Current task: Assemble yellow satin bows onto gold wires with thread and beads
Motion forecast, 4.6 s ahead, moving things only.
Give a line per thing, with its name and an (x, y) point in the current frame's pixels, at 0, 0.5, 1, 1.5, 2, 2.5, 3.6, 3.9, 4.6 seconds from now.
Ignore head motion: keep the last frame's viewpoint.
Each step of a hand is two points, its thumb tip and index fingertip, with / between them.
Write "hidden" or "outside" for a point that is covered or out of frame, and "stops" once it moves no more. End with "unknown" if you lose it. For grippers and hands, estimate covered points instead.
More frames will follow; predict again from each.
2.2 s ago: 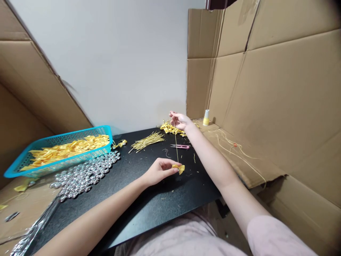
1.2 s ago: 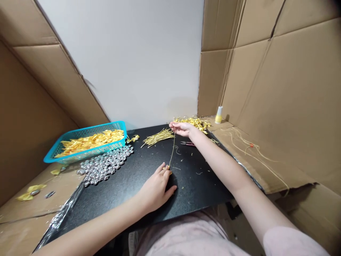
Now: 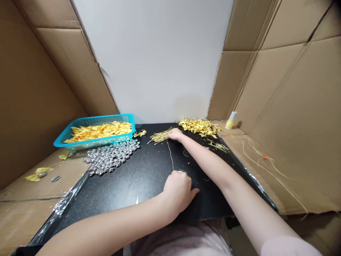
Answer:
left hand: (198, 190)/(183, 186) (194, 188)/(182, 184) (192, 186)/(181, 183) (185, 174)/(179, 171) (157, 134)/(157, 139) (164, 112)/(163, 121) (165, 101)/(164, 97) stops
right hand: (165, 133)/(167, 131) (170, 136)/(171, 133) (171, 130)/(172, 127) (171, 128)/(172, 126) (172, 127)/(172, 128) (177, 117)/(174, 120) (178, 97)/(179, 98) (178, 99)/(179, 99) (170, 103)/(167, 103)

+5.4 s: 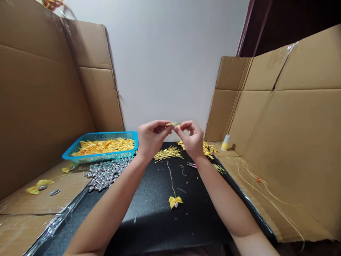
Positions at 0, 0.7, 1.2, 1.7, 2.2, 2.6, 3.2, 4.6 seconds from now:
gold wire: (173, 125) (174, 129) (177, 131) (178, 132) (176, 132) (174, 132) (175, 132) (179, 204)
left hand: (173, 127)/(172, 124) (174, 126)/(175, 126) (175, 129)/(175, 128) (175, 128)/(174, 128) (175, 129)/(174, 128) (175, 130)/(175, 130) (174, 129)/(174, 130) (177, 198)/(174, 201)
right hand: (175, 127)/(179, 128) (176, 127)/(176, 126) (176, 127)/(175, 126) (176, 128)/(175, 127) (176, 128)/(174, 129) (177, 129)/(174, 131) (177, 129)/(175, 130) (180, 197)/(180, 199)

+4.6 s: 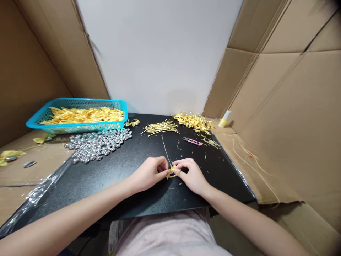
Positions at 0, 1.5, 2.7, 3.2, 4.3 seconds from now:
yellow satin bow with silver bead: (172, 171) (169, 159) (168, 164) (167, 170) (157, 151)
gold wire: (172, 176) (170, 167) (170, 163) (169, 172) (159, 144)
needle with yellow thread: (166, 151) (164, 145) (163, 146) (162, 149) (178, 148)
left hand: (171, 171)/(167, 174) (171, 161)/(165, 169) (171, 163)/(165, 172) (172, 168)/(166, 178) (162, 148)/(159, 154)
right hand: (173, 169)/(173, 172) (172, 159)/(171, 162) (172, 160)/(165, 158) (169, 163)/(168, 170) (213, 140)/(211, 145)

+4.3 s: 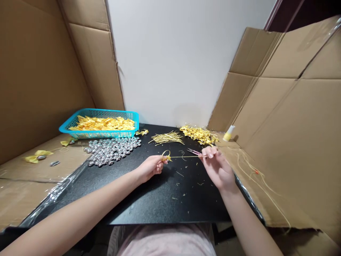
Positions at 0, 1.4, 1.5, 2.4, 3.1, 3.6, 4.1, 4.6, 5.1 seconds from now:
yellow satin bow with silver bead: (166, 159) (174, 97) (179, 102) (175, 101) (181, 109) (189, 122) (202, 141) (203, 125) (203, 119)
gold wire: (166, 153) (167, 100) (167, 101) (167, 104) (175, 113) (180, 125) (193, 147) (189, 127) (189, 122)
needle with yellow thread: (185, 156) (209, 108) (215, 112) (202, 117) (193, 121) (194, 126) (201, 131) (214, 139) (204, 143)
left hand: (169, 157)/(165, 163) (176, 99)/(172, 111) (179, 103)/(177, 114) (174, 102)/(175, 106) (179, 111)/(177, 121) (186, 120)/(182, 128) (200, 139)/(194, 147) (198, 125)/(200, 135) (196, 119)/(199, 128)
right hand: (217, 152)/(215, 156) (257, 105)/(253, 114) (285, 114)/(270, 122) (232, 119)/(229, 124) (200, 130)/(201, 132) (194, 124)/(197, 127) unknown

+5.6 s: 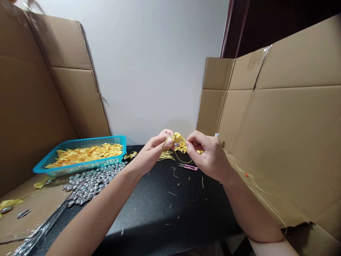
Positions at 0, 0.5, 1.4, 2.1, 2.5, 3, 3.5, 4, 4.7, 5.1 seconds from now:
yellow satin bow with silver bead: (178, 139) (178, 140) (177, 141) (173, 137) (172, 137) (171, 136) (172, 138) (173, 139) (174, 142) (174, 143)
gold wire: (168, 142) (170, 142) (171, 140) (163, 132) (164, 132) (162, 132) (163, 138) (163, 139) (165, 140) (165, 141)
needle with yellow thread: (182, 159) (183, 160) (181, 162) (174, 157) (174, 155) (174, 150) (177, 140) stops
left hand: (172, 139)/(174, 150) (174, 141)/(175, 151) (174, 141)/(176, 147) (172, 135)/(172, 142) (172, 136)/(173, 140) (171, 136)/(171, 141) (172, 136)/(172, 143) (171, 137)/(168, 145) (172, 139)/(170, 145) (172, 142)/(170, 149)
right hand: (189, 144)/(190, 151) (188, 144)/(189, 151) (184, 144)/(186, 150) (177, 138)/(176, 140) (176, 138)/(176, 140) (176, 140)/(177, 142) (181, 141)/(180, 145) (181, 140)/(180, 144) (185, 141)/(183, 146) (184, 142)/(183, 147)

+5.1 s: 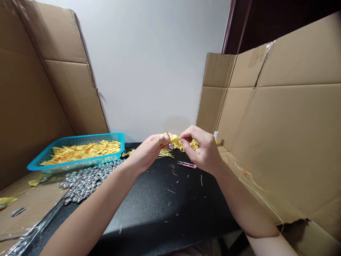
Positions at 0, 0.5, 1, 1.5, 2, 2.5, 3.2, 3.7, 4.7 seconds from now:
yellow satin bow with silver bead: (174, 140) (175, 141) (174, 138) (171, 140) (166, 138) (163, 136) (168, 134) (170, 137) (171, 140)
gold wire: (164, 139) (165, 140) (168, 137) (170, 142) hidden hidden (166, 132) (167, 129) (173, 138)
needle with yellow thread: (179, 139) (177, 148) (174, 158) (171, 159) (171, 137) (194, 128) (175, 157) (177, 155) (178, 157)
left hand: (172, 140)/(169, 147) (174, 141)/(170, 148) (173, 136)/(170, 146) (172, 139)/(170, 150) (164, 137)/(163, 145) (161, 135)/(160, 142) (166, 132)/(166, 142) (168, 134)/(168, 142) (171, 146)/(173, 150)
right hand: (184, 139)/(182, 145) (182, 140)/(181, 146) (181, 135)/(180, 135) (174, 138)/(173, 140) (180, 134)/(180, 137) (227, 124)/(225, 120) (182, 135)/(177, 138) (176, 140)/(173, 136) (175, 143)/(177, 143)

